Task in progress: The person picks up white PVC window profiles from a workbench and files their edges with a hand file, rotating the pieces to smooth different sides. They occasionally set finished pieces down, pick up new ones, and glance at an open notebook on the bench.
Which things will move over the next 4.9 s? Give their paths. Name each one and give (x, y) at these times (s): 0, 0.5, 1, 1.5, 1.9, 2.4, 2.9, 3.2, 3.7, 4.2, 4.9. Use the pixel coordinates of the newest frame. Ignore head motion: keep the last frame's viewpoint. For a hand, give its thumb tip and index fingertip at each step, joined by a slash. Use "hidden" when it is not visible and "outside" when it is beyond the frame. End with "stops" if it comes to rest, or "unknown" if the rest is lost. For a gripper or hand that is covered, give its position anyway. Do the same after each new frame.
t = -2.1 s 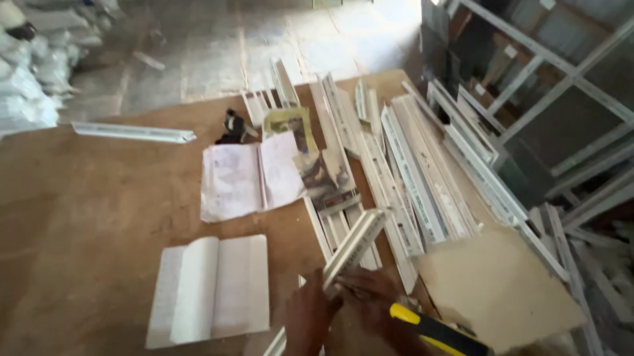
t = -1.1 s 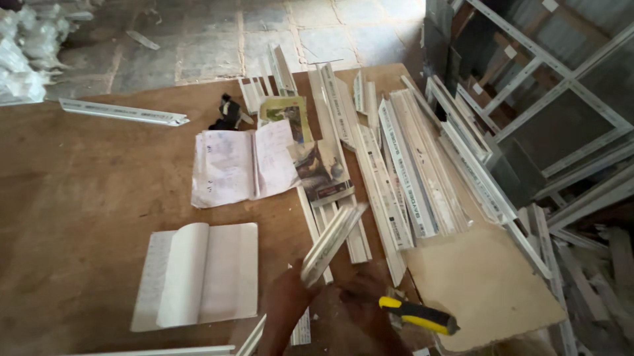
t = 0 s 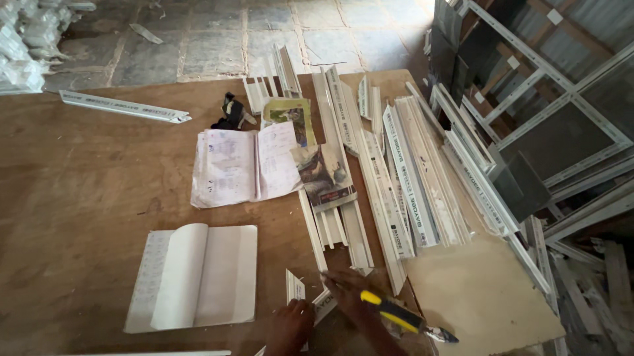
hand file with yellow and black handle: (364, 295) (356, 274) stops
left hand: (315, 317)/(316, 305) (325, 336)/(324, 312) (328, 332)/(328, 319) (333, 325)/(324, 314) (326, 345)/(326, 323) (328, 320)/(327, 314) (324, 316)/(326, 309) (323, 323)/(322, 313) (331, 354)/(323, 325) (325, 338)/(322, 314) (309, 311)/(303, 313)
right hand: (324, 280)/(323, 273) (315, 262)/(316, 257) stops

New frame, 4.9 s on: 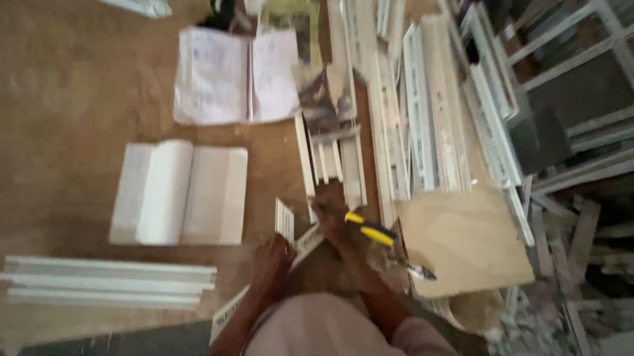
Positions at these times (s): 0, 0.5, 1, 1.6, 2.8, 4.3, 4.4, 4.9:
white PVC window profile with slot: (291, 255) (287, 262) (288, 259) (290, 257) (287, 263) (284, 228) (278, 216) (248, 189)
hand file with yellow and black handle: (348, 216) (347, 217) (348, 217) (347, 216) (345, 219) (355, 272) (351, 256) (356, 248)
left hand: (295, 241)/(288, 242) (271, 246)/(272, 242) (296, 259)/(297, 251) (299, 257)/(297, 251) (295, 325)/(292, 320) (285, 249)/(270, 235) (283, 242)/(265, 226) (243, 207)/(250, 182)
right hand: (306, 194)/(307, 187) (303, 194)/(307, 190) (307, 196)/(307, 189) (307, 196)/(308, 190) (301, 196)/(303, 190) (331, 234)/(331, 218) (332, 223)/(330, 207) (339, 205)/(333, 206)

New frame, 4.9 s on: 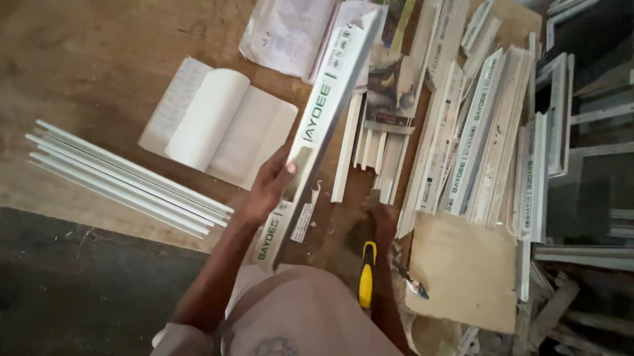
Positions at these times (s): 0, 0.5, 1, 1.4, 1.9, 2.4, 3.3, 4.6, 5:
white PVC window profile with slot: (305, 148) (299, 142) (305, 144) (267, 120) (275, 100) (282, 108) (293, 100) (297, 95) (323, 87)
hand file with yellow and black handle: (371, 243) (385, 255) (336, 231) (334, 237) (343, 229) (339, 246) (338, 245) (342, 240) (348, 223)
left hand: (298, 164)/(306, 143) (265, 145)/(321, 173) (275, 148)/(320, 161) (240, 133)/(287, 136) (275, 119)/(279, 96) (256, 101)/(289, 107) (265, 68)/(312, 102) (288, 100)/(325, 121) (303, 102)/(343, 119)
right hand: (370, 198)/(363, 196) (381, 214)/(372, 213) (343, 234)/(344, 204) (319, 260)/(353, 206) (336, 256)/(336, 228) (359, 272)/(333, 248) (351, 276)/(339, 252) (359, 259)/(342, 253) (363, 252)/(347, 242)

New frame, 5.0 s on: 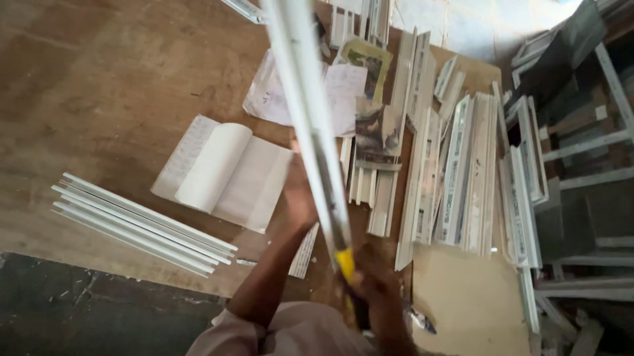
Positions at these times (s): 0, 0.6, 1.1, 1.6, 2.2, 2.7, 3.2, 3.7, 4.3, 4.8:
white PVC window profile with slot: (313, 133) (319, 122) (313, 127) (304, 132) (312, 132) (318, 131) (335, 134) (331, 131) (332, 132) (319, 130)
hand file with yellow and black handle: (343, 249) (338, 236) (344, 246) (338, 253) (336, 245) (339, 239) (351, 237) (356, 233) (353, 232) (343, 220)
left hand: (298, 146)/(332, 158) (296, 155)/(324, 175) (293, 143)/(334, 160) (282, 137)/(330, 160) (289, 137)/(332, 162) (293, 137)/(336, 163) (306, 140)/(342, 164) (303, 136)/(345, 157) (306, 132)/(344, 160) (315, 136)/(334, 157)
right hand: (359, 275)/(343, 268) (351, 258)/(336, 255) (356, 265)/(341, 255) (348, 270)/(339, 263) (335, 272)/(335, 249) (335, 263)/(334, 250) (348, 255)/(347, 256) (349, 253)/(358, 246) (348, 254)/(354, 250) (339, 242)/(341, 238)

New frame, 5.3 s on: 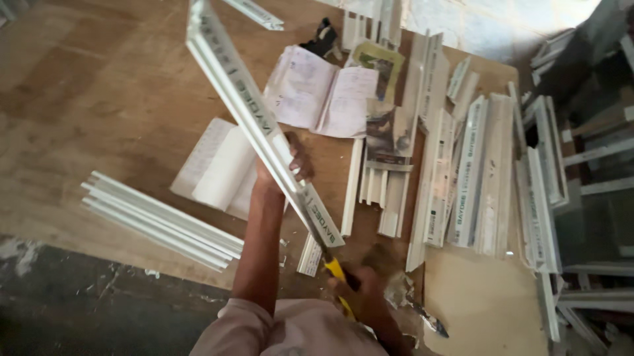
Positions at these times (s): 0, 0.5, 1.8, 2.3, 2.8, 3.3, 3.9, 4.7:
white PVC window profile with slot: (275, 146) (273, 146) (282, 150) (298, 166) (342, 183) (351, 174) (359, 188) (368, 199)
hand file with yellow and black handle: (331, 261) (360, 271) (358, 279) (377, 288) (397, 308) (398, 302) (442, 281) (460, 271)
left hand: (268, 135)/(291, 152) (274, 135)/(292, 159) (275, 146)/(296, 157) (296, 157)/(319, 177) (325, 173)/(363, 183) (341, 185)/(372, 177) (338, 181)/(384, 190) (344, 186)/(394, 200)
right hand: (331, 281)/(328, 276) (375, 289)/(348, 284) (376, 296)/(351, 292) (377, 314)/(387, 282) (401, 331)/(409, 299) (409, 326)/(407, 297) (467, 307)/(447, 275) (522, 299)/(466, 267)

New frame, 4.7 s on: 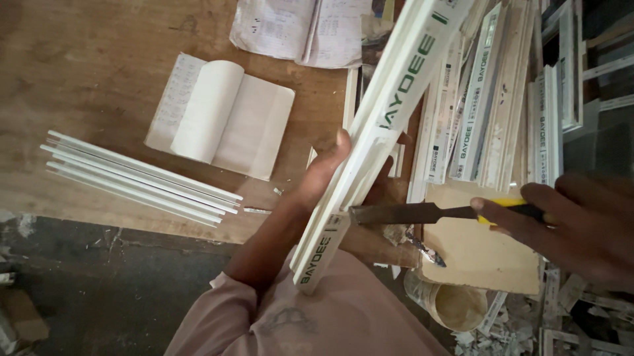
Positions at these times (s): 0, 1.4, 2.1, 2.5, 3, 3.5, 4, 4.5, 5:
white PVC window profile with slot: (371, 140) (331, 128) (338, 130) (352, 133) (382, 152) (365, 134) (311, 101) (326, 122) (323, 124)
hand file with yellow and black handle: (471, 212) (396, 260) (438, 234) (455, 185) (460, 180) (442, 191) (391, 205) (367, 216) (370, 217)
left hand: (342, 128)/(401, 139) (285, 115)/(361, 119) (295, 116)/(376, 120) (318, 125)/(390, 129) (354, 141)/(387, 154) (329, 120)/(376, 135) (282, 106)/(344, 81) (308, 104)/(346, 95) (301, 111)/(341, 96)
right hand: (535, 237)/(478, 208) (403, 286)/(406, 251) (454, 257)/(445, 221) (487, 214)/(449, 172) (497, 208)/(459, 166) (469, 216)/(449, 180) (399, 224)/(392, 212) (369, 241)/(374, 209) (369, 239)/(382, 207)

